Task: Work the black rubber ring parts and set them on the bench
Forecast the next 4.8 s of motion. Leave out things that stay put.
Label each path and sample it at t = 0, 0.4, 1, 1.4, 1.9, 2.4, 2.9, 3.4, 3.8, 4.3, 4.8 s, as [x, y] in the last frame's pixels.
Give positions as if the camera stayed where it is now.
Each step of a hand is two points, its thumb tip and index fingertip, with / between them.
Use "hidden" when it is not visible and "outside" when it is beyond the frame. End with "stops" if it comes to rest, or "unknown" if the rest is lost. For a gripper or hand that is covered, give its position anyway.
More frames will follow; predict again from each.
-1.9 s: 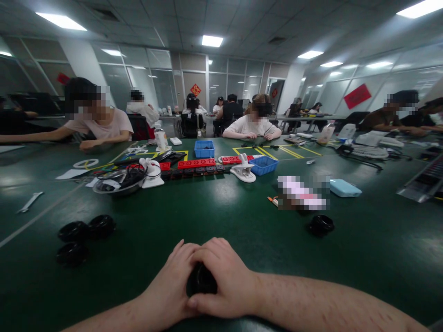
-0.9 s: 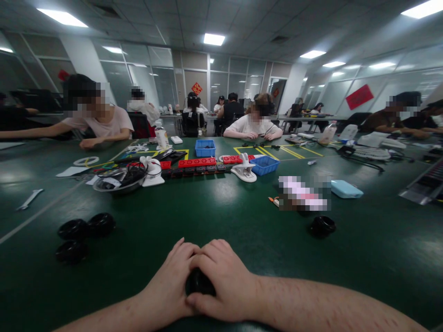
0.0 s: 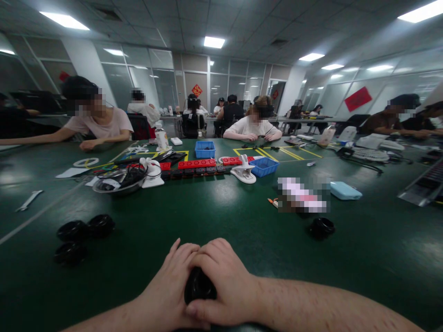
black ring, lower half of a pair: [198, 288] [196, 289] [198, 293] [196, 285] [197, 289] [197, 284] [184, 283] [198, 283] [198, 282] [197, 281] [192, 287]
left hand: [206, 331]/[210, 260] [198, 305]/[207, 276] [203, 324]/[214, 262] [200, 304]/[208, 276] [205, 314]/[215, 260] [199, 302]/[207, 272] [196, 307]/[215, 271] [202, 309]/[208, 263] [193, 297]/[205, 282] [203, 312]/[207, 252] [195, 301]/[203, 283]
right hand: [184, 319]/[189, 272] [191, 307]/[189, 282] [189, 327]/[187, 280] [190, 309]/[189, 277] [195, 314]/[185, 279] [186, 302]/[193, 270] [204, 320]/[193, 314] [183, 309]/[195, 270] [202, 304]/[191, 294] [189, 309]/[189, 263] [195, 302]/[192, 289]

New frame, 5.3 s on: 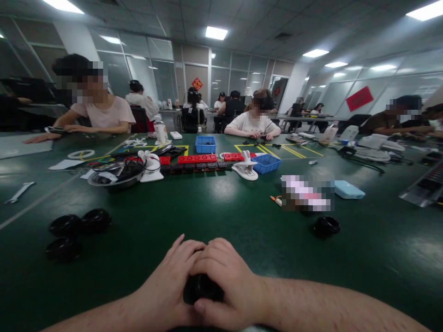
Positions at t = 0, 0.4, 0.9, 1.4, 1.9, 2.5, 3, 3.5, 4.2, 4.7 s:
black ring, lower half of a pair: [199, 290] [198, 279] [198, 281] [198, 282] [199, 283] [199, 285] [199, 285] [198, 286] [198, 295] [198, 286]
black ring, upper half of a pair: [205, 289] [204, 277] [206, 301] [204, 281] [204, 282] [204, 283] [203, 298] [204, 284] [204, 294] [203, 285]
left hand: [204, 310]/[215, 263] [200, 298]/[210, 270] [201, 308]/[218, 259] [203, 303]/[207, 270] [200, 312]/[220, 263] [206, 317]/[213, 262] [195, 306]/[220, 261] [205, 325]/[213, 258] [195, 311]/[222, 261] [201, 305]/[211, 269]
right hand: [197, 314]/[189, 281] [192, 298]/[195, 268] [206, 317]/[185, 301] [189, 307]/[193, 272] [208, 315]/[189, 309] [188, 309]/[194, 269] [206, 312]/[187, 304] [186, 320]/[192, 268] [200, 314]/[188, 289] [190, 308]/[193, 276]

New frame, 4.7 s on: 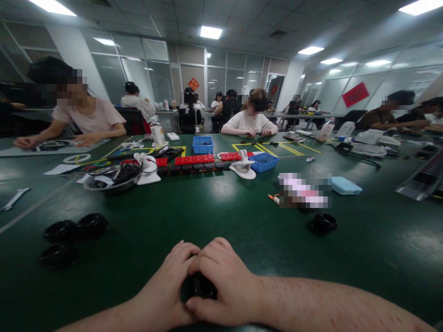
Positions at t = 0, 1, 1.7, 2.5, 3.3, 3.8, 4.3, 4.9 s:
black ring, lower half of a pair: [195, 288] [196, 289] [196, 295] hidden [195, 293] [194, 305] [194, 296] [195, 302]
black ring, upper half of a pair: [201, 287] [201, 288] [202, 295] hidden [201, 291] [201, 306] [199, 295] [201, 302]
left hand: [199, 307]/[208, 271] [198, 308]/[208, 272] [202, 330]/[212, 264] [191, 312]/[217, 275] [196, 311]/[212, 274] [196, 326]/[218, 264] [194, 311]/[215, 269] [199, 326]/[216, 262]
right hand: [186, 311]/[190, 278] [187, 312]/[189, 277] [194, 322]/[183, 285] [201, 320]/[183, 315] [186, 320]/[188, 281] outside/[180, 297] [186, 320]/[185, 284] outside/[182, 289]

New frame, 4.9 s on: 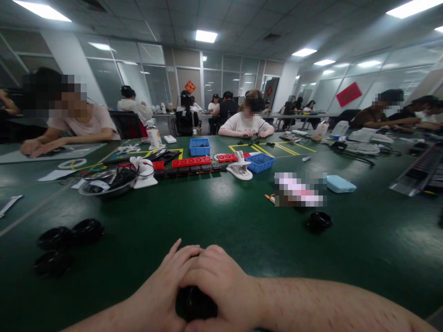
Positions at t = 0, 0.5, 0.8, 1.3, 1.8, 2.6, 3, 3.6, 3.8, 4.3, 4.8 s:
black ring, lower half of a pair: [192, 304] [192, 306] [191, 308] [190, 299] [188, 292] [194, 254] [192, 257] [269, 237] [290, 232] [337, 220] [336, 219]
black ring, upper half of a pair: [197, 304] [199, 314] [198, 308] [196, 298] [196, 293] [226, 228] stops
left hand: [197, 329]/[213, 264] [188, 320]/[216, 268] outside/[216, 266] [197, 318]/[209, 279] [194, 309]/[209, 276] [196, 268]/[194, 247] [198, 281]/[193, 233] [201, 285]/[194, 233] [201, 286]/[195, 235] [202, 285]/[196, 238] [202, 279]/[197, 237]
right hand: outside/[178, 292] [195, 321]/[178, 315] outside/[178, 301] outside/[182, 288] [184, 319]/[184, 284] [217, 235]/[219, 221] [185, 270]/[182, 244] [338, 285]/[329, 266] [360, 240]/[360, 237] [342, 211]/[344, 211] unknown

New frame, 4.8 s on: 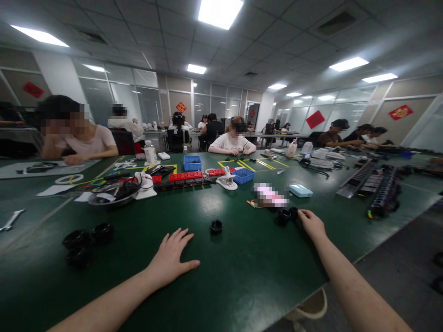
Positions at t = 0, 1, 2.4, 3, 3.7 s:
black ring, upper half of a pair: [217, 227] [211, 226] [317, 206] [296, 208] [294, 209]

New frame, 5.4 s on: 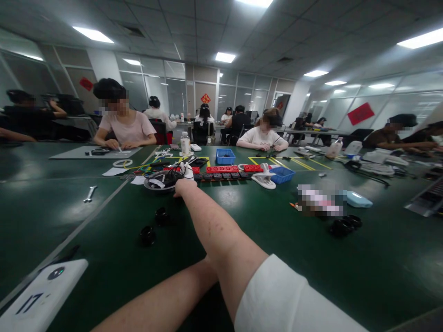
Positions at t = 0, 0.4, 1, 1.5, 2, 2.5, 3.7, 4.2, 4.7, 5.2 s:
black rubber ring assembly: hidden hidden [244, 207] [240, 241] [238, 247] [244, 258] [239, 255] [239, 256] [238, 257] [241, 258]
right hand: [170, 191]/[172, 188] [212, 187]/[214, 185] [242, 204]/[243, 201] [246, 247]/[243, 236] [232, 249]/[237, 238] [249, 259]/[240, 243] [231, 264]/[235, 245] [236, 263]/[229, 253] [235, 265]/[234, 245] [242, 261]/[237, 242]

